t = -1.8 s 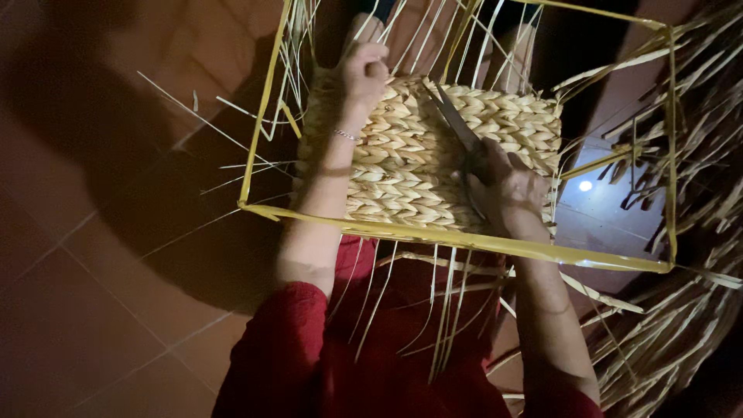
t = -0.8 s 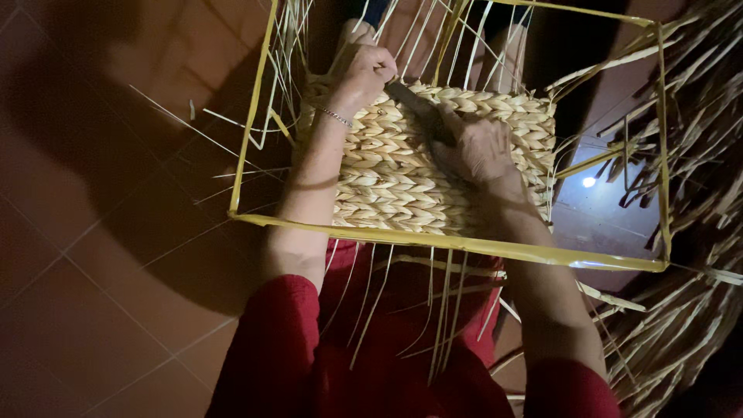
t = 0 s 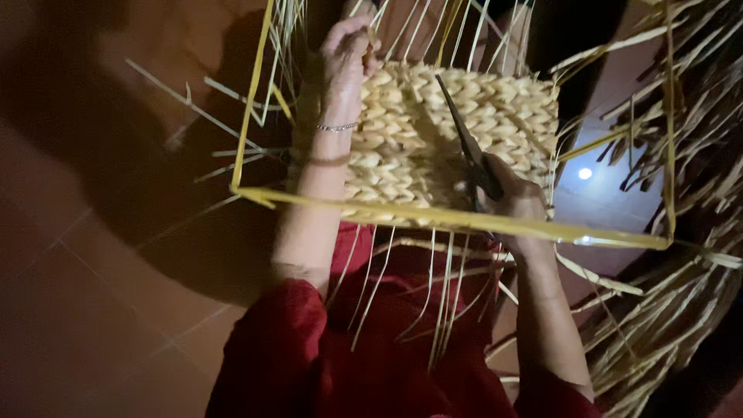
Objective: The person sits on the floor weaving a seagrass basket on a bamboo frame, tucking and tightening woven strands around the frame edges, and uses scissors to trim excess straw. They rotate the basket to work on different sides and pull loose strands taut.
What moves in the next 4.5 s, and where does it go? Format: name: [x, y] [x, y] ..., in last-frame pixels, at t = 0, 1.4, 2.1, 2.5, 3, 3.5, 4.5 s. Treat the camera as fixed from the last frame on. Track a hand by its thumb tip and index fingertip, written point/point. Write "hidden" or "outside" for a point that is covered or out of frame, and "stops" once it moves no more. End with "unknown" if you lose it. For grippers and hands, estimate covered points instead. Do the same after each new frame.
woven seagrass basket with yellow frame: [427, 142] [426, 187] [450, 329] [421, 331] [393, 326] [413, 336] [413, 373]
black metal scissors: [476, 165] [514, 312] [538, 399] [519, 363] [496, 356] outside outside
left hand: [367, 26]/[371, 18] [272, 238]/[278, 217] outside outside outside outside outside
right hand: [478, 186]/[490, 153] [497, 333]/[527, 309] [511, 416]/[557, 408] [495, 382]/[538, 369] [467, 379]/[514, 362] outside outside

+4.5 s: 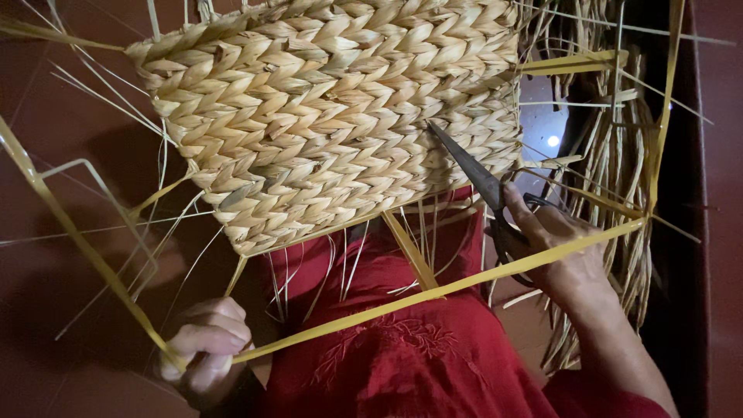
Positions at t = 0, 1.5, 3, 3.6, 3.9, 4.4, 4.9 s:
woven seagrass basket with yellow frame: [346, 116] [343, 109] [354, 93] [339, 98] [327, 100] stops
black metal scissors: [496, 200] [492, 173] [472, 154] [450, 153] [454, 161] [467, 151] [455, 146]
left hand: [236, 347]/[231, 343] [232, 335]/[226, 333] [220, 306]/[178, 279] [391, 50]/[388, 47] [389, 52]/[394, 53] [404, 51]/[394, 52] [398, 57]/[404, 60]
right hand: [502, 237]/[507, 190] [480, 207]/[511, 160] [466, 189]/[487, 146] [445, 186]/[468, 146] [446, 196]/[469, 151] [462, 185]/[485, 140] [452, 183]/[472, 133]

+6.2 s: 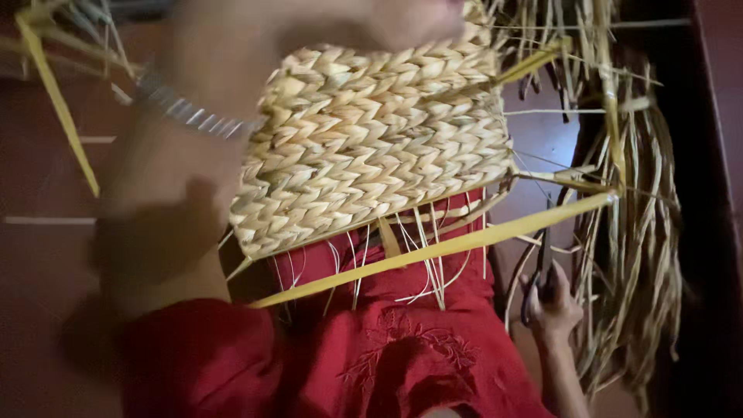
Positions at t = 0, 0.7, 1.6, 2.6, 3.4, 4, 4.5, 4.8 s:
woven seagrass basket with yellow frame: hidden [382, 166] [365, 152] [354, 122] [368, 83] [465, 103] [470, 106] [467, 109]
black metal scissors: [542, 273] [502, 225] [534, 266] [550, 274] stops
right hand: [525, 277]/[553, 260] [489, 245]/[514, 225] [511, 282]/[532, 275] [492, 168]/[489, 150] [535, 152]/[536, 134] [609, 191]/[614, 177] [646, 165]/[628, 161] [649, 164]/[624, 172]

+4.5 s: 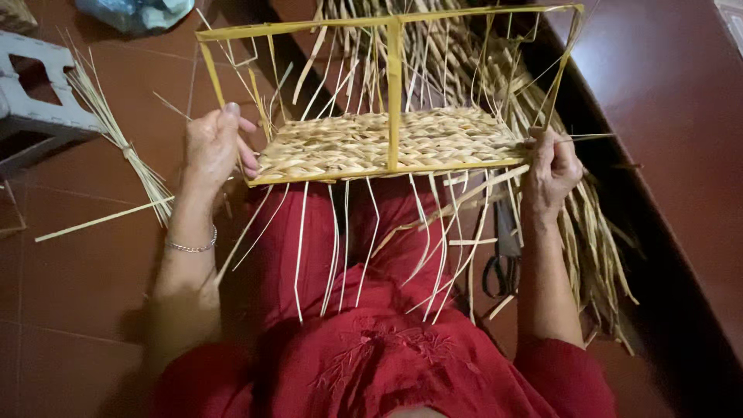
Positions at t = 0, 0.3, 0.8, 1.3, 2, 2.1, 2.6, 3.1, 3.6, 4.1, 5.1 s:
woven seagrass basket with yellow frame: [389, 139] [389, 139] [387, 133] [369, 142] [372, 125] [373, 123] [392, 117] [380, 122] [374, 160] [378, 166] [371, 167]
left hand: [232, 105]/[252, 128] [248, 100]/[265, 122] [219, 196]/[197, 169] [248, 168]/[230, 147] [229, 131]/[226, 143] [231, 136]/[229, 148] [256, 126]/[254, 128] [245, 131]/[242, 129] [241, 180]/[243, 162] [230, 157]/[235, 140] [444, 220]/[470, 210]
right hand: [546, 137]/[533, 137] [551, 131]/[536, 142] [533, 146]/[553, 118] [498, 169]/[497, 155] [571, 86]/[550, 86] [555, 86]/[545, 84] [576, 71]/[570, 77] [538, 126]/[540, 123] [508, 167]/[502, 165] [495, 208]/[491, 199] [496, 229]/[479, 237]

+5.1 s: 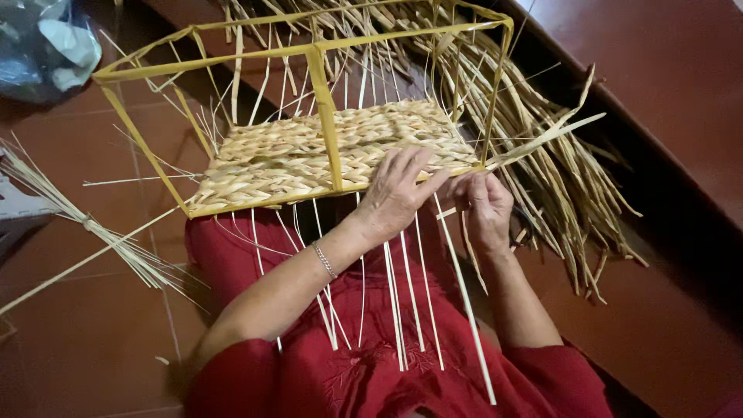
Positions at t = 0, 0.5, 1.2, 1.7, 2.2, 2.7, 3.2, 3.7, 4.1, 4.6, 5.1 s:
left hand: [421, 185]/[443, 166] [422, 182]/[442, 168] [416, 186]/[427, 178] [413, 182]/[424, 178] [417, 181]/[439, 167] [368, 199]/[412, 176] [428, 233]/[450, 203] [424, 128]/[419, 130] [411, 197]/[416, 163] [401, 222]/[413, 158] [409, 141]/[410, 135]
right hand: [475, 178]/[462, 191] [461, 190]/[457, 209] [455, 122]/[441, 124] [457, 109]/[446, 98] [481, 169]/[462, 180] [466, 86]/[446, 91] [483, 120]/[469, 108] [467, 148]/[464, 121] [447, 218]/[465, 191] [431, 152]/[443, 140] [426, 140]/[432, 137]

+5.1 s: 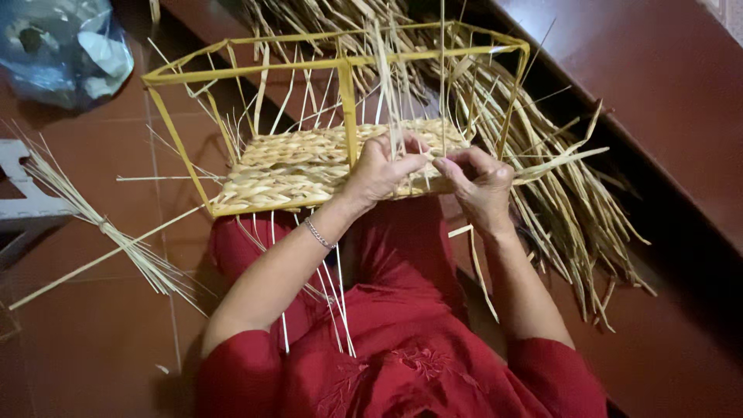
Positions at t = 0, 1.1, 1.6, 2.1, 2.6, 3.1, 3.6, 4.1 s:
left hand: [424, 162]/[425, 157] [445, 158]/[430, 82] [453, 159]/[455, 125] [431, 121]/[434, 128] [440, 172]/[429, 181] [438, 205]/[444, 197] [435, 199]/[448, 192] [434, 221]/[441, 192]
right hand: [440, 162]/[446, 159] [463, 177]/[465, 173] [457, 158]/[467, 154] [523, 132]/[489, 141] [498, 145]/[468, 147] [502, 189]/[476, 210] [510, 182]/[480, 191] [475, 207]/[485, 171]

